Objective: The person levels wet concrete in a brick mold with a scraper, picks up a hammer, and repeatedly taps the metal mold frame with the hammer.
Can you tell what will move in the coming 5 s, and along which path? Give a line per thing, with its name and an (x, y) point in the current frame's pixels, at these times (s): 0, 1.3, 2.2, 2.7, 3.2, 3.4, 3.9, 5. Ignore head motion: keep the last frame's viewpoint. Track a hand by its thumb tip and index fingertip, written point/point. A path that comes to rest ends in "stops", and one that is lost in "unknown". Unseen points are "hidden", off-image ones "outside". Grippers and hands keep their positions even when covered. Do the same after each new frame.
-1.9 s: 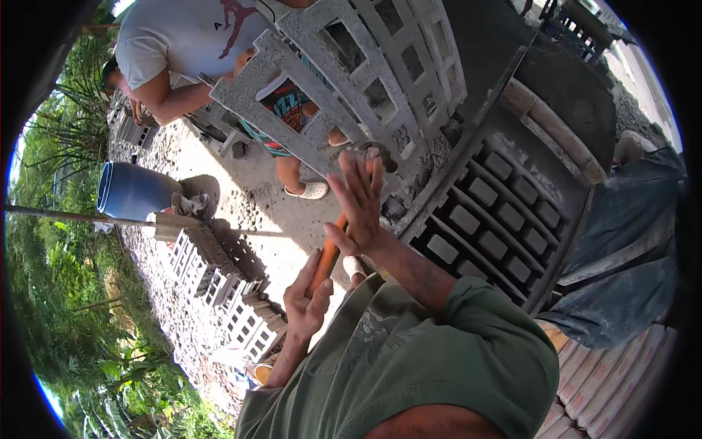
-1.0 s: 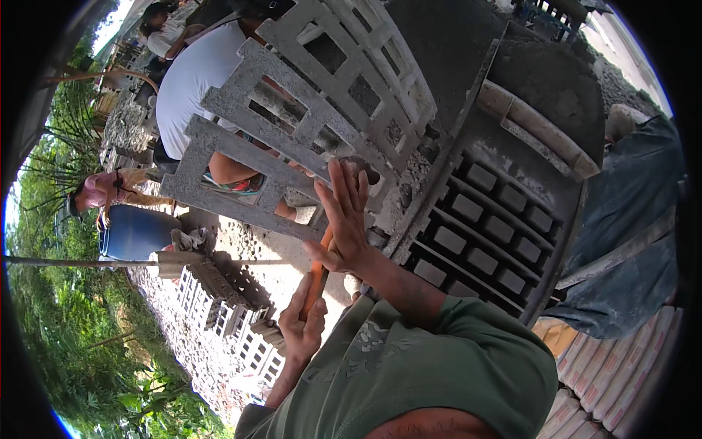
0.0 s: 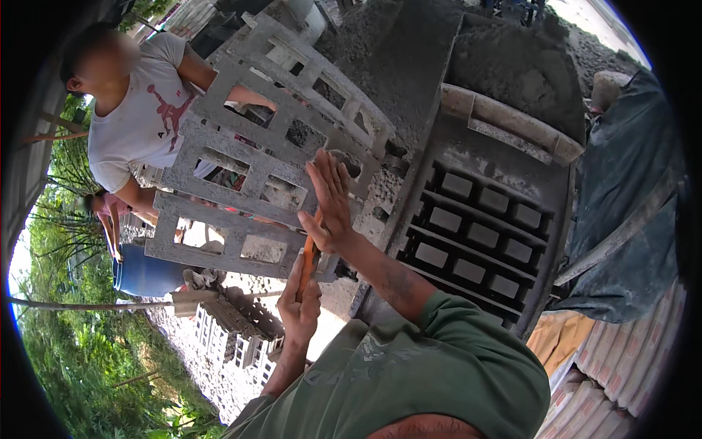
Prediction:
orange-handled claw hammer: (317, 227) (333, 188) (177, 277) (171, 302) (175, 315) (174, 305) (192, 206) (227, 117)
left hand: (311, 281)/(300, 257) (322, 228)/(318, 209) (171, 339)/(167, 310) (179, 381)/(169, 358) (182, 383)/(172, 359) (184, 369)/(176, 344) (178, 269)/(176, 241) (201, 173)/(202, 148)
right hand: (303, 209)/(315, 162) (348, 154)/(357, 123) (172, 240)/(165, 175) (165, 316)/(144, 236) (167, 312)/(147, 242) (156, 276)/(139, 213) (192, 151)/(203, 90) (237, 63)/(244, 23)

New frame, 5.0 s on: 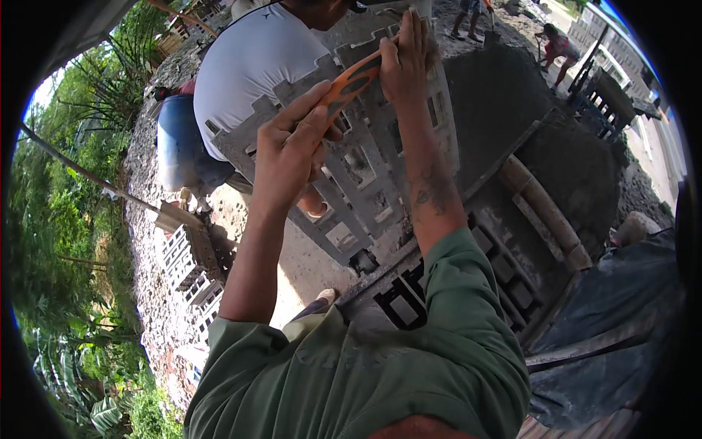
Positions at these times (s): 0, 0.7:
orange-handled claw hammer: (355, 80) (235, 90)
left hand: (321, 110)/(324, 91) (161, 91)/(168, 71)
right hand: (382, 44)/(405, 17) (278, 97)/(293, 42)

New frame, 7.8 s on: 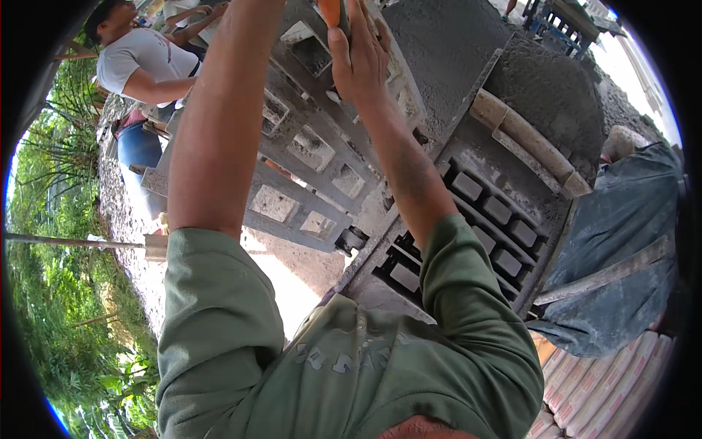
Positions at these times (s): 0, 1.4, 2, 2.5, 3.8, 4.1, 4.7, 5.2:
orange-handled claw hammer: (336, 15) outside outside (448, 100) (299, 10) outside outside (394, 29)
right hand: (340, 32)/(365, 2) outside (336, 28)/(361, 2) (401, 123)/(421, 103) (299, 10)/outside (306, 12)/outside outside (391, 54)/(416, 37)

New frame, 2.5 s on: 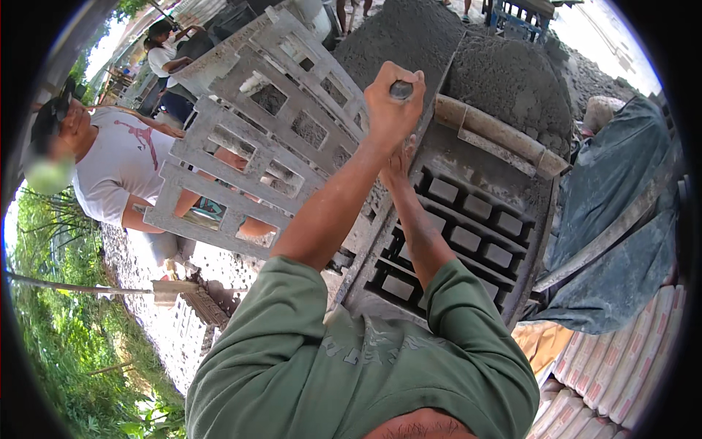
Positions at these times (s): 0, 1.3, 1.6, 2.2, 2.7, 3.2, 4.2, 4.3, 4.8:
orange-handled claw hammer: (400, 110) (247, 61) (261, 44) outside (338, 57) (356, 73) (353, 70) (330, 60) (373, 145)
left hand: (411, 71)/(401, 77) (204, 105)/(208, 80) (215, 89)/(217, 63) outside (324, 0)/outside (353, 17)/(343, 15) (356, 24)/(346, 21) (331, 8)/(322, 6) (379, 119)/(371, 118)
right hand: (368, 141)/(384, 119) (251, 59)/outside (258, 59)/outside (269, 18)/outside (342, 79)/(363, 58) (353, 97)/(378, 79) (350, 100)/(374, 81) (333, 95)/(359, 73) (373, 165)/(382, 140)

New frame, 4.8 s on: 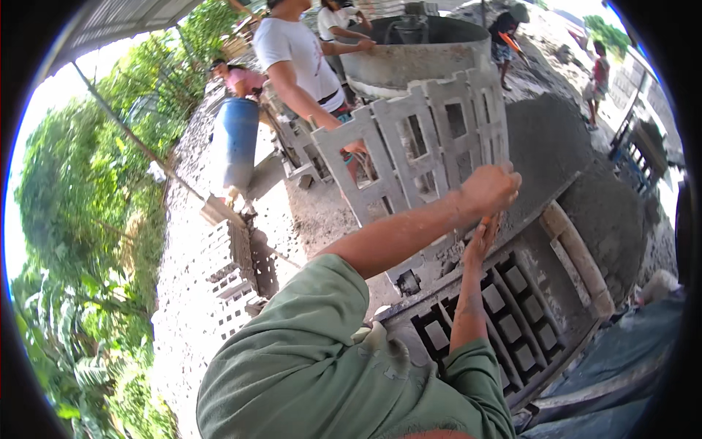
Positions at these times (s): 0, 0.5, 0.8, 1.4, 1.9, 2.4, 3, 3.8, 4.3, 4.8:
orange-handled claw hammer: (494, 209) (420, 253) (372, 276) (229, 321) (211, 271) (210, 211) (194, 204) (287, 264) (292, 273) (298, 282)
left hand: (515, 192)/(510, 188) (381, 275)/(377, 267) (334, 319)/(337, 304) (247, 347)/(244, 331) (227, 296)/(226, 289) (217, 232)/(218, 230) (200, 213)/(198, 215) (289, 257)/(292, 260) (301, 251)/(305, 251) (303, 272)/(307, 273)
right hand: (482, 224)/(496, 210) (460, 219)/(476, 210) (410, 208)/(412, 207) (215, 307)/(214, 284) (199, 250)/(198, 236) (205, 186)/(208, 182) (196, 186)/(192, 183) (201, 194)/(202, 194) (191, 223)/(192, 225) (197, 251)/(198, 255)

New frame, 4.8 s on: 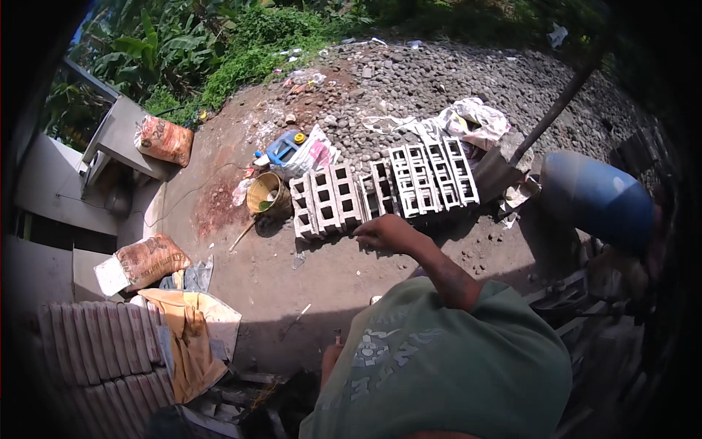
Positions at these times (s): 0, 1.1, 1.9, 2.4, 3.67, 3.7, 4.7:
orange-handled claw hammer: (338, 339) (320, 329) (299, 343) (191, 357) outside outside outside
left hand: (345, 352)/(346, 352) (315, 356)/(317, 356) (305, 346)/(307, 343) (211, 359)/(207, 357) outside outside outside
right hand: (363, 239)/(360, 233) (319, 237)/(313, 231) (245, 294)/(238, 292) (218, 332)/(215, 334) (200, 422)/(204, 419) stops

